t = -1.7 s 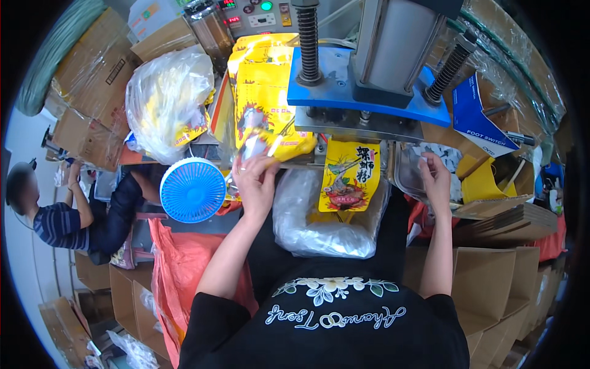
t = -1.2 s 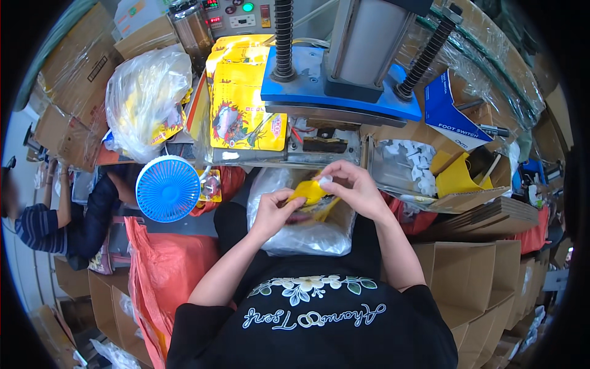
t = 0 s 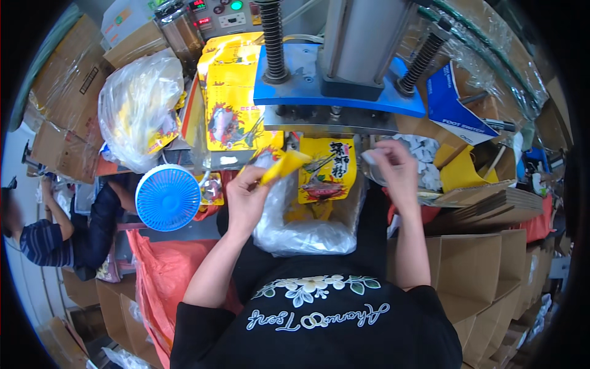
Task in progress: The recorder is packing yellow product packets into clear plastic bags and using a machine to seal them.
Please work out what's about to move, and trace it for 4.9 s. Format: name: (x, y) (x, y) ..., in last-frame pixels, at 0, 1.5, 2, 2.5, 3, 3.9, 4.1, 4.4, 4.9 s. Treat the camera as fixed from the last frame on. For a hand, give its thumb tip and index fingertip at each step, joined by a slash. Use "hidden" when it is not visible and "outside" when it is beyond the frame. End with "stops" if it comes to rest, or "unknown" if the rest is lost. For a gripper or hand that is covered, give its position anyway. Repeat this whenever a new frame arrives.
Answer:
yellow printed pouch: (284, 166) (333, 170) hidden hidden hidden hidden hidden hidden hidden
yellow printed pouch: (238, 118) (267, 157) (326, 197) (328, 173) (331, 170) hidden hidden hidden hidden
yellow printed pouch: hidden (245, 116) (245, 116) (245, 116) (251, 145) (328, 172) (325, 174) (331, 169) (331, 169)
yellow printed pouch: hidden hidden hidden hidden hidden (244, 119) (244, 119) (252, 144) (315, 196)
white plastic spout: hidden (397, 150) (337, 173) hidden hidden hidden hidden hidden hidden
white plastic spout: hidden hidden hidden hidden (404, 158) (327, 130) hidden hidden hidden
white plastic spout: hidden hidden hidden hidden hidden hidden hidden (395, 150) (332, 186)
left hand: (274, 177)/(273, 173) (261, 170)/(261, 166) (311, 196)/(311, 197) (316, 154)/(318, 158) (250, 164)/(251, 156) (318, 158)/(322, 162) (312, 154)/(311, 154) (260, 168)/(256, 154) (306, 203)/(305, 199)
right hand: (374, 155)/(377, 147) (394, 156)/(393, 146) (338, 180)/(339, 166) (394, 160)/(394, 153) (402, 157)/(401, 152) (401, 147)/(402, 141) (398, 143)/(402, 138) (398, 155)/(398, 142) (335, 189)/(337, 177)

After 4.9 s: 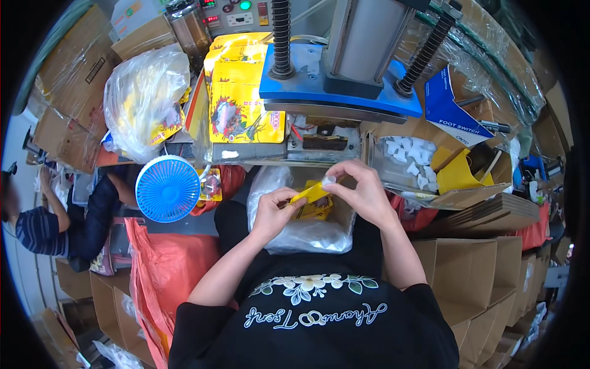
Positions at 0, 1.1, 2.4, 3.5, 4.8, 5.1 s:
yellow printed pouch: (312, 193) (328, 170) hidden hidden hidden hidden
yellow printed pouch: (245, 112) (252, 145) (323, 173) hidden hidden hidden
yellow printed pouch: hidden hidden (243, 113) (316, 201) (336, 170) (327, 164)
left hand: (302, 200)/(301, 196) (254, 170)/(250, 151) (315, 156)/(318, 160) (308, 208)/(308, 204) (332, 149)/(333, 156) (279, 154)/(259, 126)
right hand: (331, 186)/(334, 174) (406, 173)/(408, 161) (378, 173)/(379, 163) (331, 199)/(332, 186) (392, 148)/(393, 140) (388, 153)/(387, 142)

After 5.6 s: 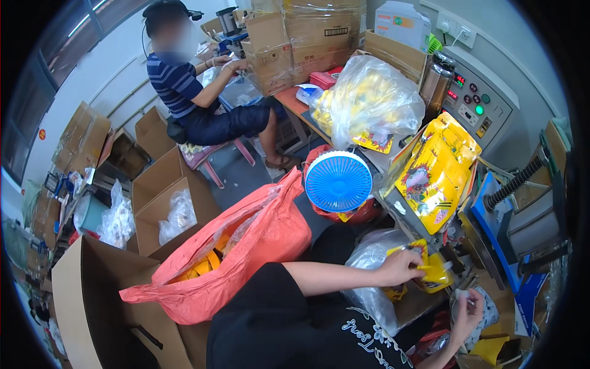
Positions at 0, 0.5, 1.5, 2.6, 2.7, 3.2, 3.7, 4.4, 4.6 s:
yellow printed pouch: (419, 259) (422, 282) (437, 275) hidden hidden hidden hidden hidden hidden
yellow printed pouch: (432, 189) (432, 189) (426, 208) (430, 273) (431, 271) (432, 275) hidden hidden hidden
yellow printed pouch: hidden hidden hidden (430, 188) (430, 188) (420, 209) (421, 287) (435, 275) (442, 271)
white plastic spout: (462, 295) (441, 279) hidden hidden hidden hidden hidden hidden hidden
white plastic spout: hidden hidden hidden hidden hidden (464, 311) (441, 291) hidden hidden
left hand: (422, 273)/(418, 267) (414, 282)/(409, 280) (406, 226)/(410, 219) (441, 258)/(439, 262) (441, 254)/(439, 255) (403, 222)/(409, 218) (405, 285)/(406, 281) (439, 258)/(436, 259) (424, 230)/(434, 202)
right hand: (462, 296)/(467, 292) (440, 283)/(448, 273) (475, 310)/(474, 308) (479, 308)/(482, 305) (476, 304)/(480, 300) (461, 312)/(464, 307) (440, 293)/(445, 287) (470, 292)/(474, 290) (476, 295)/(476, 292)

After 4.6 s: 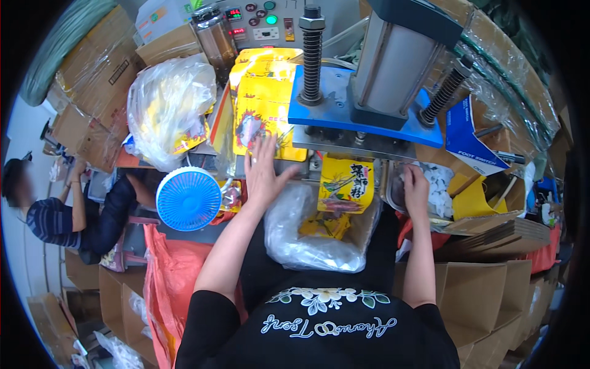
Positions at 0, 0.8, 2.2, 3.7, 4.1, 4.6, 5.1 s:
yellow printed pouch: (267, 130) (336, 213) (338, 204) hidden hidden hidden hidden
yellow printed pouch: hidden (270, 131) (277, 158) (340, 186) (349, 190) hidden hidden
yellow printed pouch: hidden hidden hidden (266, 128) (276, 156) (343, 227) (344, 190)
white plastic spout: hidden hidden hidden hidden (419, 178) (353, 214) hidden
left hand: (294, 167)/(279, 138) (322, 216)/(322, 216) (282, 187)/(281, 166) (325, 167)/(323, 161) (274, 183)/(274, 174) (326, 226)/(324, 225) (339, 176)/(339, 177)
right hand: (406, 170)/(405, 167) (350, 208)/(348, 192) (410, 189)/(410, 181) (412, 187)/(418, 179) (415, 183)/(418, 175) (354, 222)/(352, 207) (409, 192)/(414, 176)

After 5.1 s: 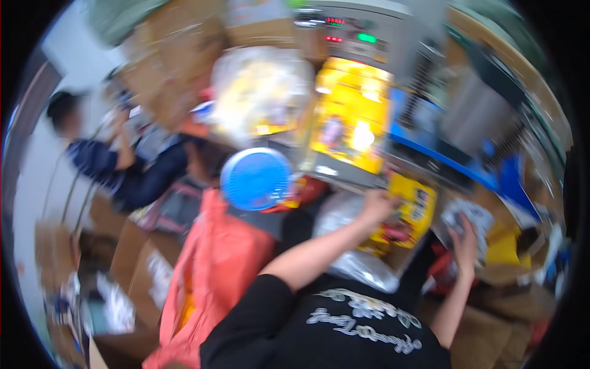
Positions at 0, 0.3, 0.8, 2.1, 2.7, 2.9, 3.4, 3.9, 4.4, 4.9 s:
yellow printed pouch: (350, 137) (351, 135) (365, 174) (406, 217) (401, 214) hidden hidden hidden hidden hidden
yellow printed pouch: hidden hidden (345, 132) (345, 132) (377, 192) (393, 229) (394, 225) (405, 208) (405, 208) hidden
yellow printed pouch: hidden hidden hidden hidden (353, 134) (353, 134) (353, 134) (353, 134) (355, 141) (365, 174)
white plastic spout: hidden hidden hidden hidden hidden (420, 226) (412, 191) hidden hidden hidden
left hand: (399, 198)/(398, 200) (381, 175)/(371, 154) (363, 185)/(361, 180) (402, 191)/(397, 195) (370, 202)/(373, 190) (382, 231)/(380, 224) (393, 214)/(390, 219) (398, 180)/(392, 182) (361, 139)/(354, 122) (368, 188)/(369, 181)
right hand: (454, 230)/(461, 216) (454, 214)/(456, 205) (483, 220)/(478, 209) (472, 224)/(466, 210) (456, 216)/(456, 208) (425, 226)/(422, 218) (431, 222)/(437, 205) (465, 217)/(468, 206) (452, 210)/(456, 202) (467, 213)/(467, 213)

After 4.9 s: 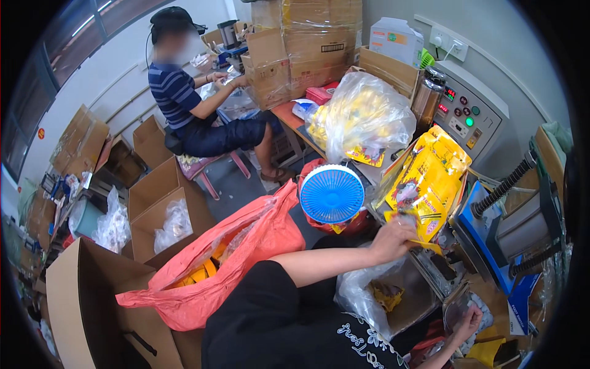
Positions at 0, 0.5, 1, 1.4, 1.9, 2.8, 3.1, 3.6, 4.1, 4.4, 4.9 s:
yellow printed pouch: (419, 235) (412, 300) (425, 286) (429, 278) (432, 280) hidden hidden hidden hidden hidden hidden
yellow printed pouch: hidden (421, 206) (421, 206) (421, 206) (413, 222) (427, 286) (427, 280) (431, 284) hidden hidden hidden
yellow printed pouch: hidden hidden hidden hidden hidden (410, 205) (410, 205) (409, 233) (411, 295) (425, 284) (431, 282)
white plastic spout: hidden (432, 299) (448, 261) hidden hidden hidden hidden hidden hidden hidden hidden
white plastic spout: hidden hidden hidden hidden (471, 313) (448, 260) hidden hidden hidden hidden hidden
white plastic spout: hidden hidden hidden hidden hidden hidden hidden (465, 316) (429, 289) (450, 258) hidden
left hand: (413, 248)/(417, 242) (407, 300)/(404, 296) (429, 277)/(424, 280) (433, 260)/(430, 259) (397, 234)/(403, 229) (430, 273)/(426, 276) (432, 262)/(428, 264) (395, 242)/(397, 240) (399, 290)/(397, 290) (429, 269)/(426, 273) (414, 247)/(423, 218)
right hand: (472, 307)/(472, 307) (431, 299)/(435, 294) (452, 309)/(466, 300) (466, 321)/(476, 317) (469, 313)/(475, 311) (463, 306)/(469, 301) (457, 318)/(461, 314) (463, 315)/(468, 311) (427, 291)/(432, 282) (463, 308)/(474, 302) (465, 314)/(470, 310)

